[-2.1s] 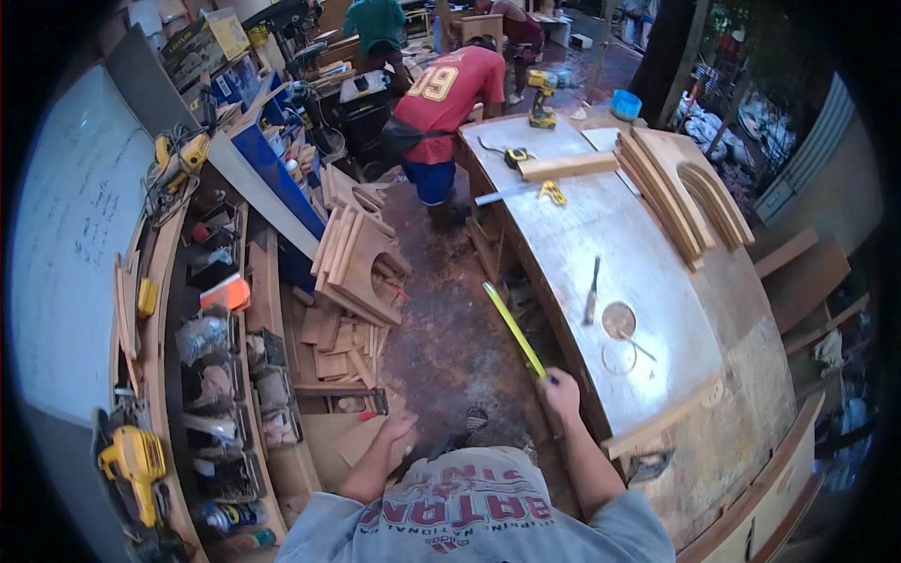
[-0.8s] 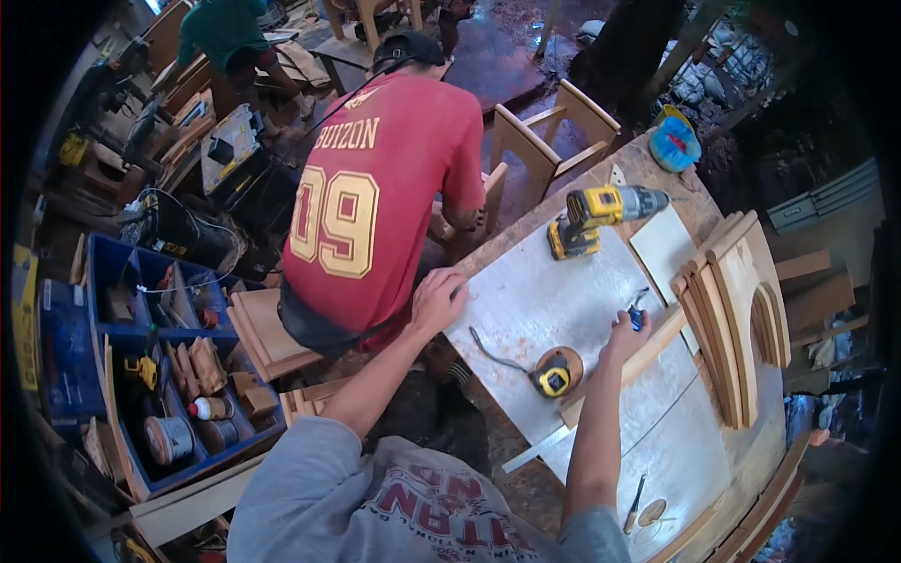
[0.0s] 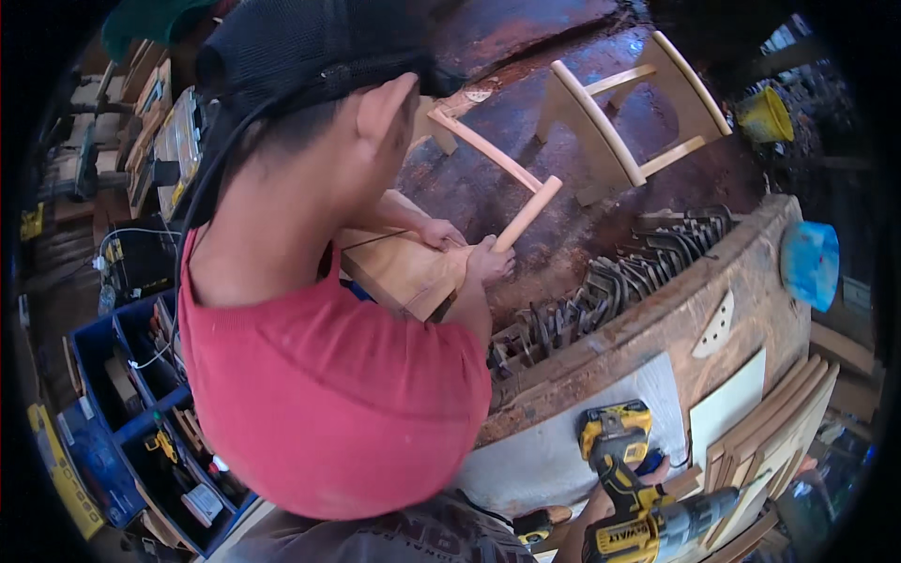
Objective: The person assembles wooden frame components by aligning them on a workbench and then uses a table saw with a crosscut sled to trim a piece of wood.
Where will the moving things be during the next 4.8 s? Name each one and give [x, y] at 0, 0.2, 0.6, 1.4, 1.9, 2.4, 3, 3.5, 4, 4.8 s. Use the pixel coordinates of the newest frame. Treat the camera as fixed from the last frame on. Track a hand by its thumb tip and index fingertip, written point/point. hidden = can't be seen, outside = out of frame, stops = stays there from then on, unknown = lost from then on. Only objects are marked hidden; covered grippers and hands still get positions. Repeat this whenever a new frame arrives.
blue tape measure: [650, 462] [654, 461] [672, 464] hidden hidden hidden hidden hidden hidden hidden
left hand: [457, 456]/[461, 434] [460, 442]/[464, 420] [451, 431]/[456, 410] [453, 450]/[460, 433] [461, 461]/[467, 446] stops

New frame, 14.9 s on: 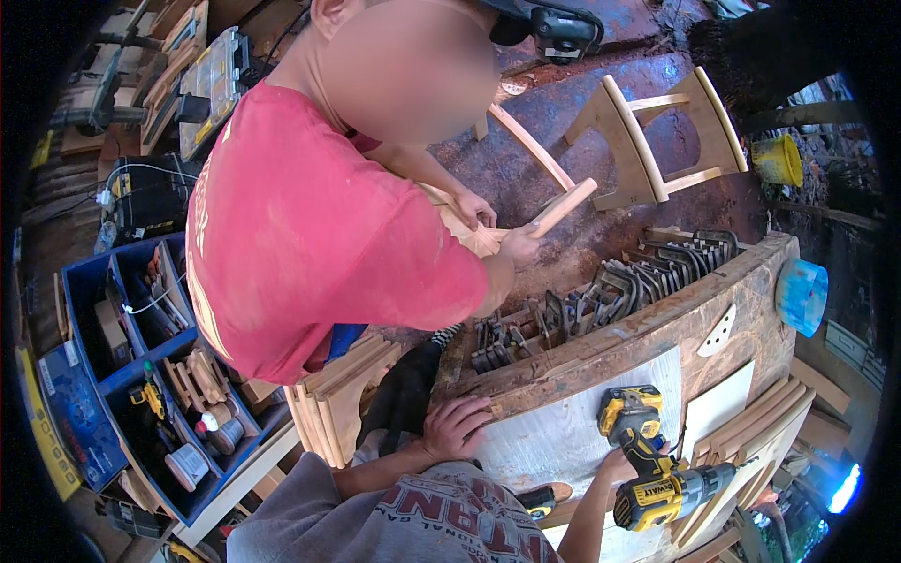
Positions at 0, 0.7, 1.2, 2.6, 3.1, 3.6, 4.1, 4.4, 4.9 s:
blue tape measure: [660, 443] [661, 444] [660, 444] [683, 390] stops
left hand: [482, 427]/[487, 414] [482, 426]/[487, 415] [482, 427]/[487, 415] [494, 410]/[501, 390] [560, 217]/[536, 205] [673, 290]/[672, 275] [666, 324]/[665, 305] [665, 336]/[665, 318] [684, 330]/[683, 311]
right hand: [639, 436]/[667, 443] [636, 438]/[666, 439] [642, 436]/[671, 443] [681, 387]/[702, 381] stops

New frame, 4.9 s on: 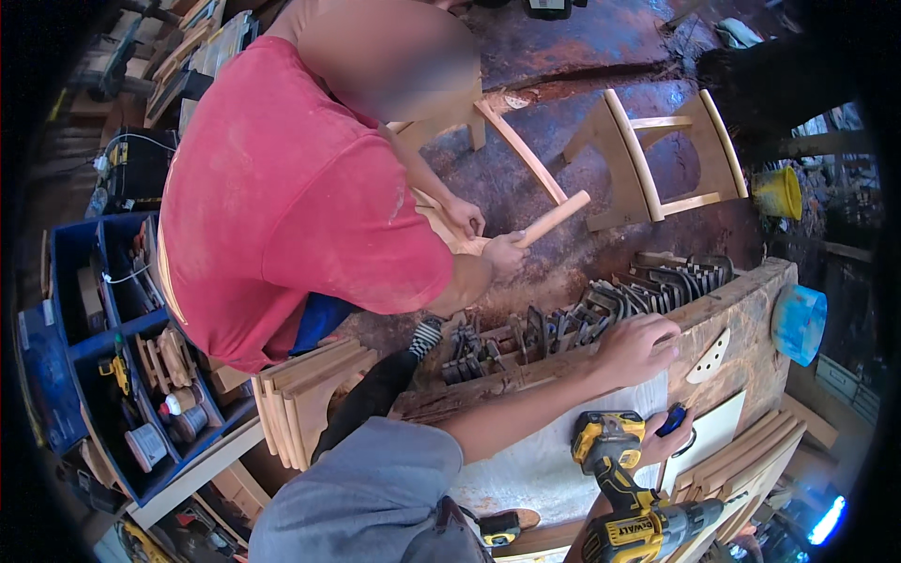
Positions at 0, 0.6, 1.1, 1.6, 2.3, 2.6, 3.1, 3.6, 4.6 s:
blue tape measure: [672, 421] [671, 421] [673, 423] [671, 417] [677, 430] [679, 435] [683, 444] outside outside
left hand: [674, 352]/[674, 332] [674, 361]/[677, 338] [673, 370]/[676, 335] [675, 359]/[674, 329] [496, 398]/[487, 373] [505, 406]/[487, 381] [483, 390]/[485, 381] [400, 432]/[396, 411] [378, 444]/[379, 429]
right hand: [669, 416]/[694, 409] [668, 417]/[692, 411] [668, 418]/[691, 413] [668, 412]/[690, 406] [675, 412]/[684, 396] [677, 393]/[680, 369] [680, 430]/[699, 429] outside [545, 558]/outside

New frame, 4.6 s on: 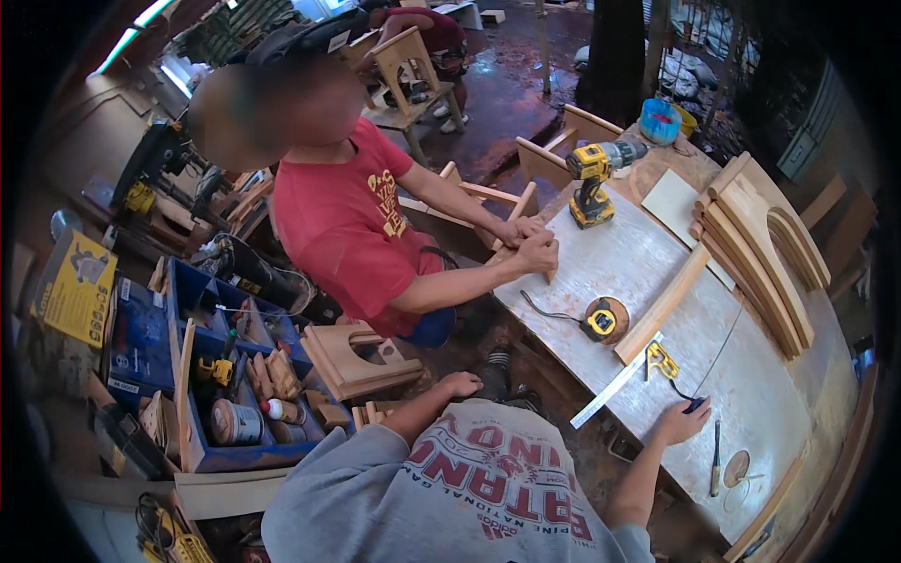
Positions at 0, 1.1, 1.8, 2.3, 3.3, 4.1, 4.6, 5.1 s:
small mitered wood block: [548, 265] [552, 268] [571, 281] [590, 280] [594, 295] [586, 293] [581, 285] [575, 284]
left hand: [482, 384]/[480, 381] [486, 388]/[484, 386] [545, 292]/[543, 271] [579, 281]/[574, 266] [578, 288]/[576, 272] [576, 286]/[574, 270] stops
right hand: [690, 403]/[710, 397] [551, 275]/[564, 257] [580, 282]/[577, 263] [598, 279]/[596, 260] [604, 273]/[617, 285] [650, 253]/[658, 272] [691, 410]/[703, 403] [691, 410]/[705, 404]

